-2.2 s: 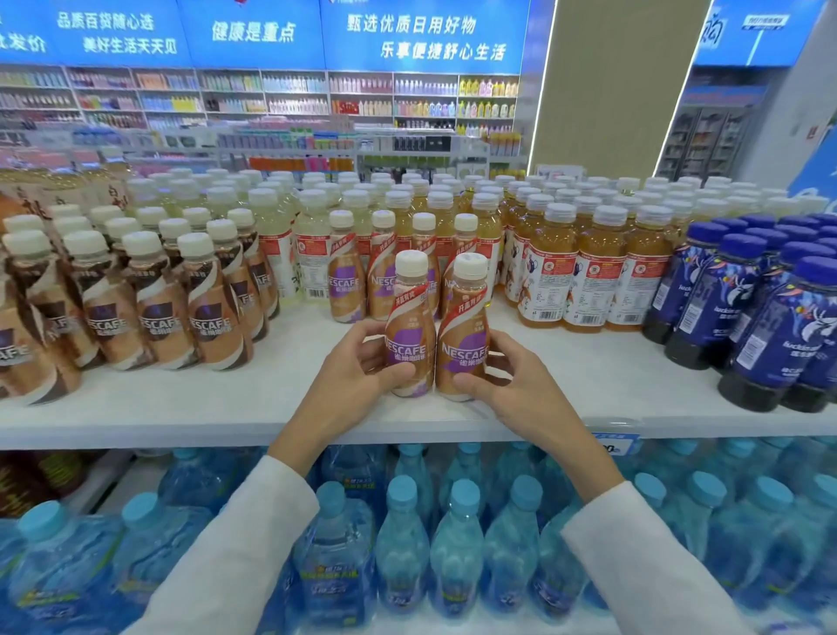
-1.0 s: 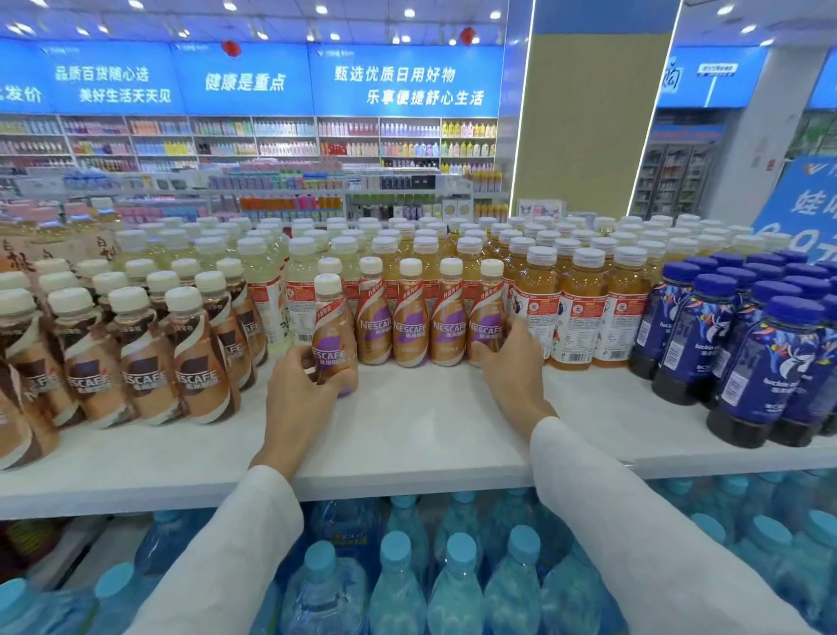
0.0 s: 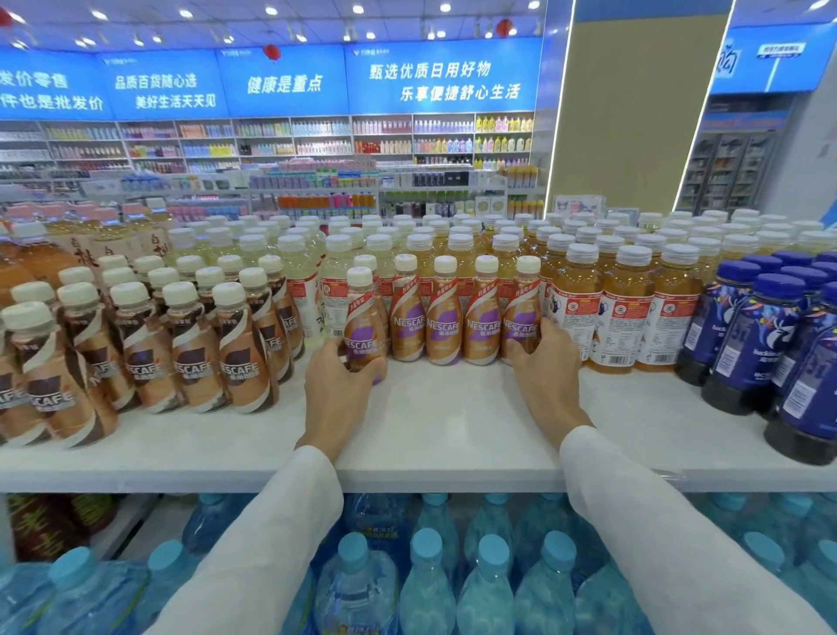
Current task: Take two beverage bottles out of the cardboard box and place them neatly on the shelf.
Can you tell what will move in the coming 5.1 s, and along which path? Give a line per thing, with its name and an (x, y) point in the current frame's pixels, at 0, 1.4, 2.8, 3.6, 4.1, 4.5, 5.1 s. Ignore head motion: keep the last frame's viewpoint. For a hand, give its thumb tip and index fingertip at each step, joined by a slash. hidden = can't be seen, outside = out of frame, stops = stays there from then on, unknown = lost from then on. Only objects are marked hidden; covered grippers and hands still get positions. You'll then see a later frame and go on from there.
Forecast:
left hand: (382, 358)/(349, 337) (382, 362)/(347, 338) (377, 355)/(343, 337) (343, 320)/(352, 318) (343, 321)/(346, 318) (335, 318)/(342, 316) (335, 317)/(345, 320)
right hand: (512, 340)/(537, 316) (401, 309)/(418, 305) (402, 323)/(428, 293) (432, 320)/(465, 295) (431, 321)/(466, 293) (520, 324)/(540, 300) (518, 322)/(535, 307)

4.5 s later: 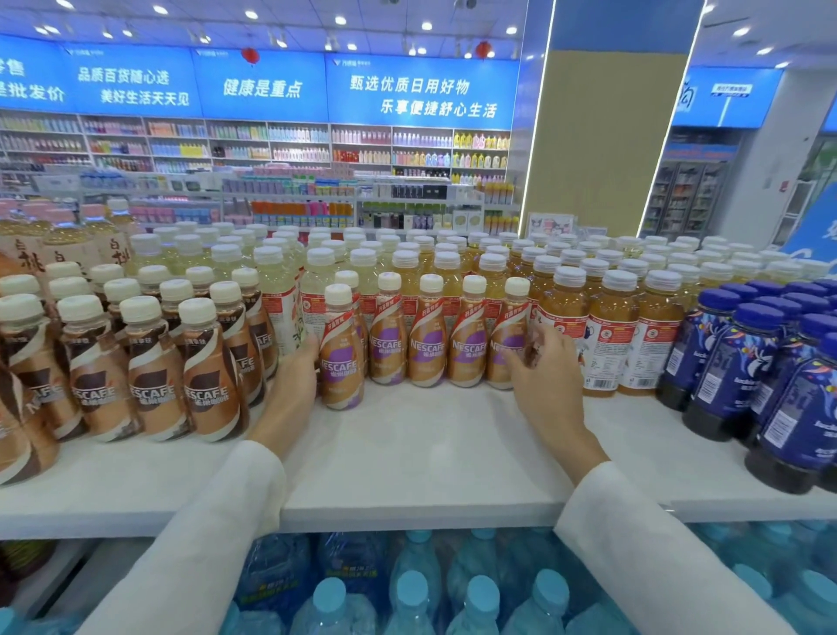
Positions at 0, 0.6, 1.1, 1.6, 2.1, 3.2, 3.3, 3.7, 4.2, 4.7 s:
left hand: (312, 336)/(320, 333) (313, 335)/(324, 338) (310, 339)/(322, 342) (280, 444)/(293, 438) outside unknown
right hand: (507, 346)/(526, 322) (504, 344)/(520, 328) (505, 347)/(519, 327) (525, 436)/(522, 413) outside outside outside outside outside outside

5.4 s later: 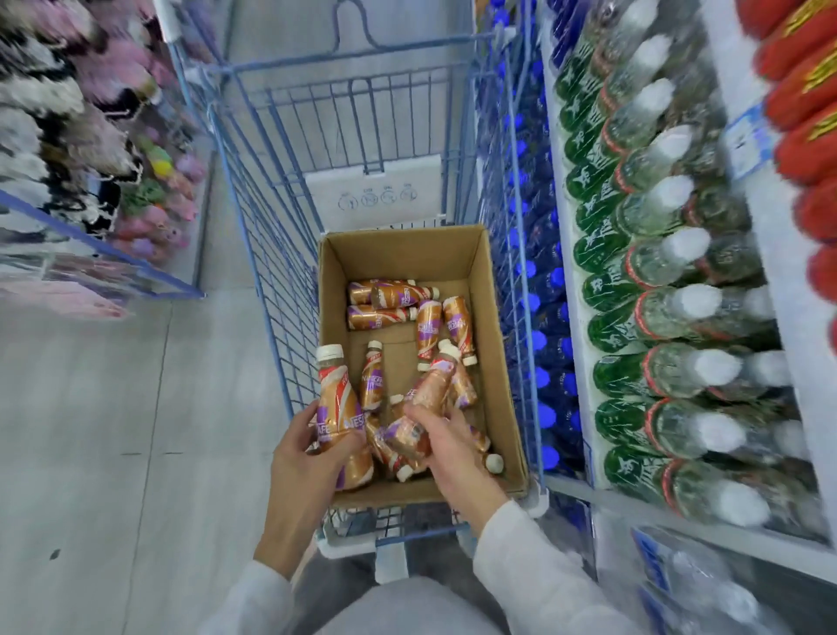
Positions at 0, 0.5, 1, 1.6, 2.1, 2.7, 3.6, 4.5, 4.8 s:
purple-label Nescafe bottle: (341, 418) (509, 626) hidden hidden hidden hidden hidden hidden hidden
purple-label Nescafe bottle: (425, 399) (622, 599) hidden hidden hidden hidden hidden hidden hidden
left hand: (361, 430)/(332, 396) (525, 621)/(514, 512) unknown
right hand: (397, 407)/(424, 395) outside/(642, 595) unknown

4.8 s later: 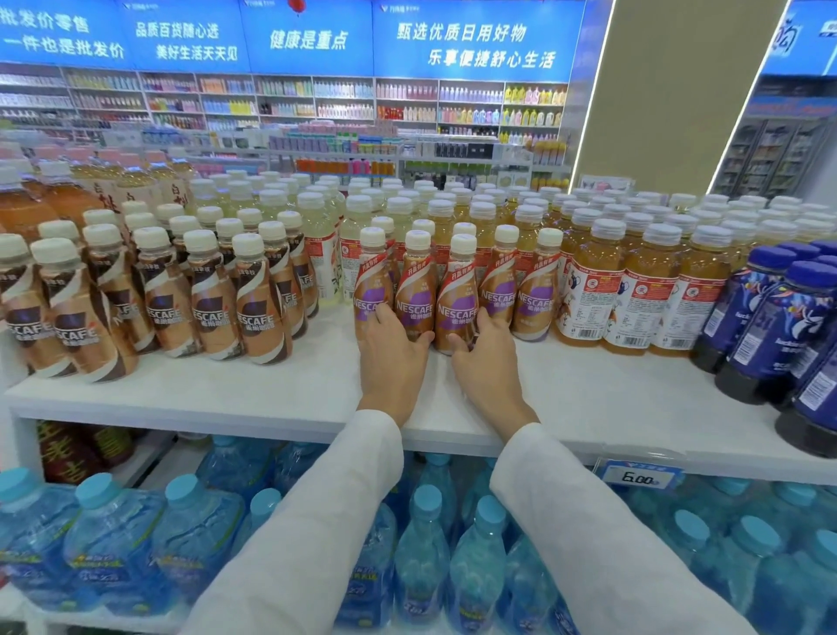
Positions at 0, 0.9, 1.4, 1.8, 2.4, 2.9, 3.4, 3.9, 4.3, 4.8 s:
left hand: (430, 329)/(393, 308) outside unknown
right hand: (450, 331)/(479, 301) outside/(204, 609) outside outside outside outside outside outside outside outside

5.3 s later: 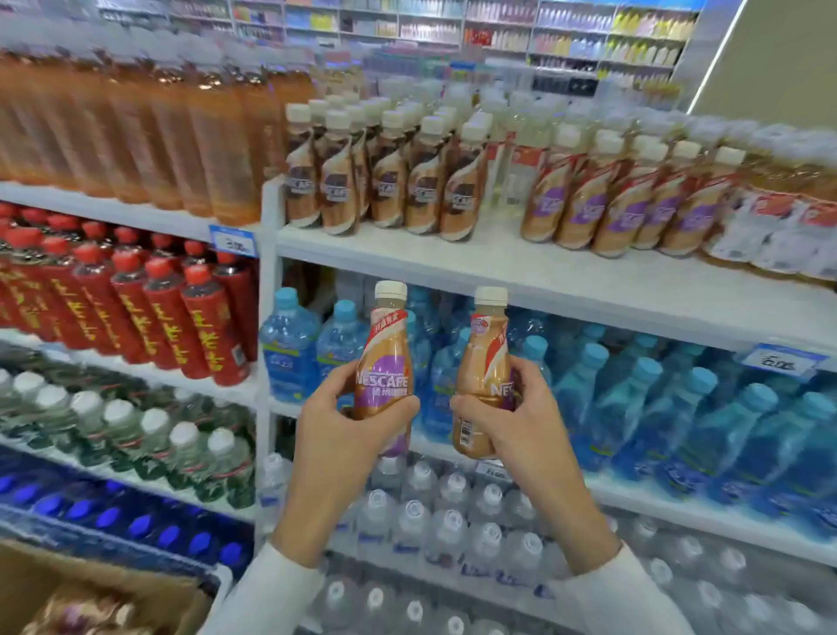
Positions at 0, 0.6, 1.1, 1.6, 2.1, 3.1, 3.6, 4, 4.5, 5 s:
purple-label Nescafe bottle: (385, 367) (633, 219) (628, 231) (654, 233) (672, 212) (668, 207) (663, 211) (663, 211) hidden hidden
purple-label Nescafe bottle: (483, 372) (715, 233) (700, 245) (704, 245) (708, 226) (699, 220) (705, 217) (705, 217) hidden hidden
left hand: (424, 400)/(393, 367) (657, 257)/(614, 220) (637, 280)/(607, 234) (665, 278)/(624, 240) (668, 256)/(637, 228) (664, 245)/(638, 225) (644, 258)/(616, 247) (504, 368)/(486, 358) outside outside
right hand: (462, 397)/(491, 357) (673, 259)/(717, 226) (663, 298)/(694, 247) (675, 289)/(716, 263) (689, 261)/(708, 235) (681, 256)/(702, 226) (702, 270)/(699, 254) (603, 345)/(599, 327) (303, 559)/(296, 542) outside

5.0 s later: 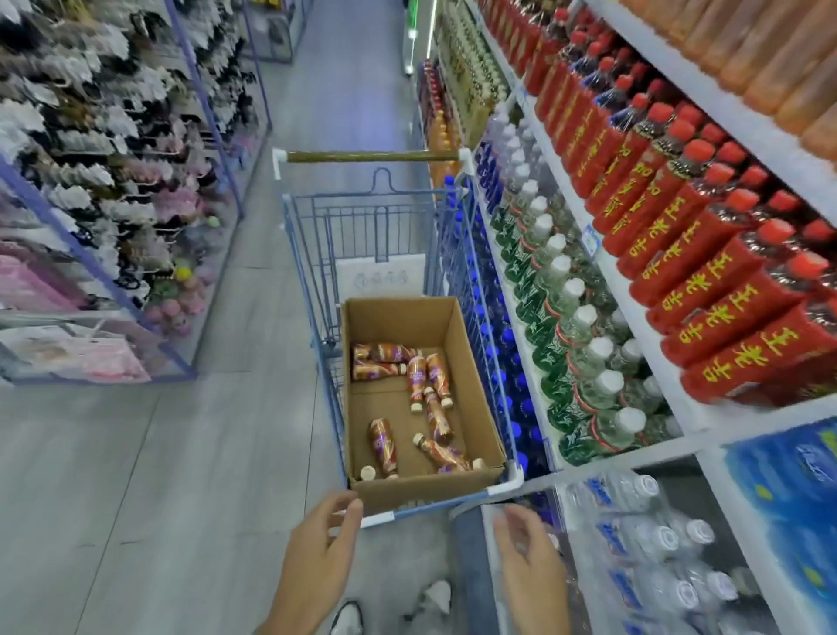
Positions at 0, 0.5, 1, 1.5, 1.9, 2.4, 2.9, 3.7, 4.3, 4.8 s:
purple-label Nescafe bottle: (437, 416) (437, 416) (437, 416) (438, 400) (388, 403) (384, 412) (411, 340) (602, 426) outside hidden
purple-label Nescafe bottle: (441, 453) (441, 453) (441, 453) (441, 453) (437, 443) (435, 441) (469, 340) (698, 495) hidden hidden
left hand: (360, 496)/(366, 494) (387, 406)/(388, 409) (439, 404)/(431, 418) (449, 401)/(445, 405) (402, 405)/(393, 407) (396, 412)/(387, 411) (426, 348)/(416, 342) (602, 472)/(610, 448) unknown
right hand: (493, 517)/(497, 507) (473, 424)/(471, 422) (469, 433)/(468, 429) (466, 405)/(465, 401) (434, 423)/(444, 431) (428, 439)/(436, 431) (466, 328)/(466, 336) (711, 505)/(687, 469) unknown

